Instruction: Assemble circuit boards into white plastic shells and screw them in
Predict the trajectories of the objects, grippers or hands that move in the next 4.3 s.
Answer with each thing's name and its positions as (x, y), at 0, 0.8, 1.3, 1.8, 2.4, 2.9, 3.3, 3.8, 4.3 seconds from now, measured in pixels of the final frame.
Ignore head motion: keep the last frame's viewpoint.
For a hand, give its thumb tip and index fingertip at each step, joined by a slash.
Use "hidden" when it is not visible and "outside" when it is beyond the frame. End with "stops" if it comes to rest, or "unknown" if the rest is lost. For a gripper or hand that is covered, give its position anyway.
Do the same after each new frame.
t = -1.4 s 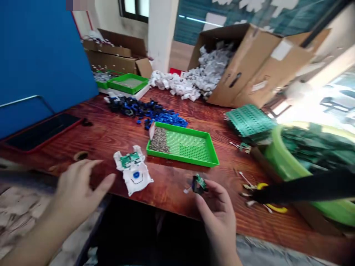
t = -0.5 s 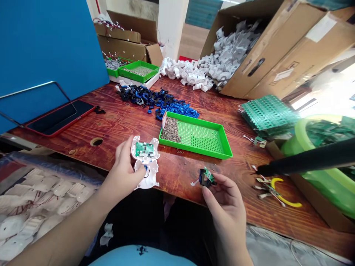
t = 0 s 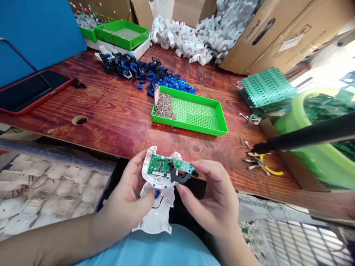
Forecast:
white plastic shell with green board: (159, 189) (166, 197) (164, 186) (166, 184) (169, 182) (166, 181) (166, 180) (163, 176) (167, 178)
small circuit board with black bracket: (183, 171) (181, 176) (173, 202) (165, 199) (168, 196) (164, 193) (163, 191) (160, 185) (165, 189)
left hand: (165, 183)/(150, 151) (176, 192)/(162, 159) (165, 181)/(168, 158) (160, 170)/(170, 156) (175, 199)/(172, 164) (171, 194)/(172, 162) (171, 191)/(172, 164) (169, 185)/(172, 163) (168, 191)/(175, 165)
right hand: (181, 184)/(193, 164) (182, 192)/(192, 169) (175, 218)/(181, 192) (174, 212)/(171, 189) (177, 207)/(171, 190) (174, 202)/(169, 186) (170, 198)/(167, 182) (166, 206)/(163, 188) (175, 192)/(173, 179)

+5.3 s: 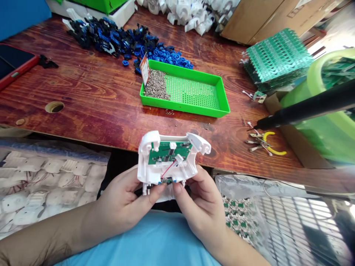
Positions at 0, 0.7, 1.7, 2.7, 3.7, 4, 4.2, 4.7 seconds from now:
white plastic shell with green board: (168, 167) (172, 169) (167, 166) (168, 160) (162, 163) (160, 163) stops
small circuit board with black bracket: (165, 182) (165, 184) (162, 179) (164, 174) (160, 175) (157, 174) (154, 173) (154, 174)
left hand: (162, 185)/(173, 167) (162, 187)/(176, 168) (166, 180)/(173, 164) (169, 175)/(174, 156) (157, 190)/(165, 156) (161, 199)/(165, 154) (157, 198)/(161, 152) (156, 197)/(159, 152)
right hand: (176, 188)/(176, 176) (176, 186)/(180, 182) (168, 179)/(172, 168) (172, 190)/(177, 169) (165, 193)/(163, 186) (157, 189)/(163, 192) (155, 187)/(160, 191) (154, 189)/(162, 195)

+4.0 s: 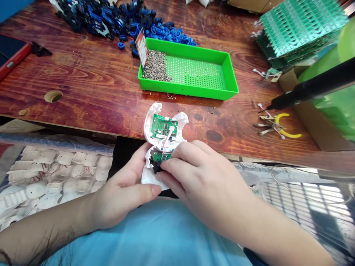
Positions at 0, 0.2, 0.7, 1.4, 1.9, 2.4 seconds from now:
left hand: (164, 181)/(167, 138) (161, 181)/(163, 136) (160, 180)/(161, 137) (158, 164)/(162, 137) (163, 164)/(167, 138) (161, 163)/(166, 138)
right hand: (161, 173)/(167, 176) (158, 171)/(164, 175) (158, 173)/(166, 179) (195, 161)/(200, 146) (171, 167)/(175, 159) (170, 169)/(174, 162)

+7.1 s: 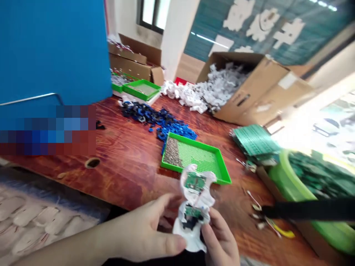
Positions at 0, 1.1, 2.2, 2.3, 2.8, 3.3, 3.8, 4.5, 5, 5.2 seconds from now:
white plastic shell with green board: (194, 207) (207, 214) (202, 212) (202, 212) (201, 211) (202, 210) (203, 211) (202, 211) (201, 208) (201, 207)
small circuit board with black bracket: (193, 215) (207, 220) (202, 216) (202, 217) (201, 216) (201, 215) (203, 216) (201, 216) (200, 212) (200, 212)
black electric screwdriver: (313, 211) outside (250, 128) (249, 128) (259, 130) (292, 177) (287, 177) (281, 178) (271, 141) (250, 130)
left hand: (188, 243)/(191, 203) (222, 229)/(212, 209) (215, 217)/(206, 204) (215, 217)/(206, 204) (216, 217)/(207, 204) (215, 217)/(207, 202) (215, 219)/(212, 207) (214, 220)/(209, 206) stops
right hand: (202, 225)/(198, 208) (317, 190)/(349, 186) (234, 129)/(231, 134) (234, 129)/(231, 135) (246, 127)/(240, 133) (319, 161)/(271, 164) (304, 159)/(267, 165) (280, 171)/(259, 171) (252, 139)/(248, 139) (232, 131)/(230, 134)

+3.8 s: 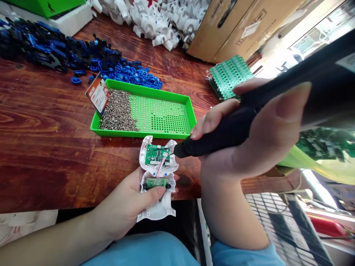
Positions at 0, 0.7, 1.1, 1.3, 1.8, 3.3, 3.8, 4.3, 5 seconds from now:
white plastic shell with green board: (158, 177) (157, 178) (154, 176) (153, 175) (153, 175) (152, 173) (150, 175) (153, 172) (153, 171)
small circuit board with black bracket: (157, 183) (155, 184) (153, 181) (152, 182) (152, 180) (152, 179) (150, 180) (152, 177) (152, 178)
black electric screwdriver: (283, 105) hidden (272, 13) (226, 13) (218, 19) hidden hidden (313, 73) (244, 37)
left hand: (170, 184)/(171, 169) (168, 186)/(169, 168) (169, 186)/(167, 169) (166, 185)/(168, 167) (164, 182)/(166, 166) (168, 181)/(164, 160) (166, 183)/(163, 168) (165, 179)/(164, 165) (168, 188)/(165, 164)

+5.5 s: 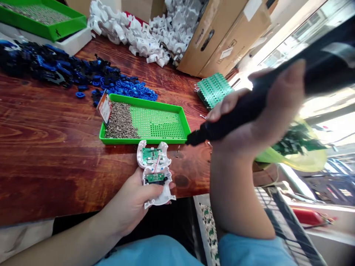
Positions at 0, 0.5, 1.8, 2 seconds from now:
black electric screwdriver: (277, 92) hidden (247, 140) (230, 140)
left hand: (171, 185)/(168, 167) (177, 191)/(170, 160) (172, 187)/(169, 167) (171, 188)/(169, 167)

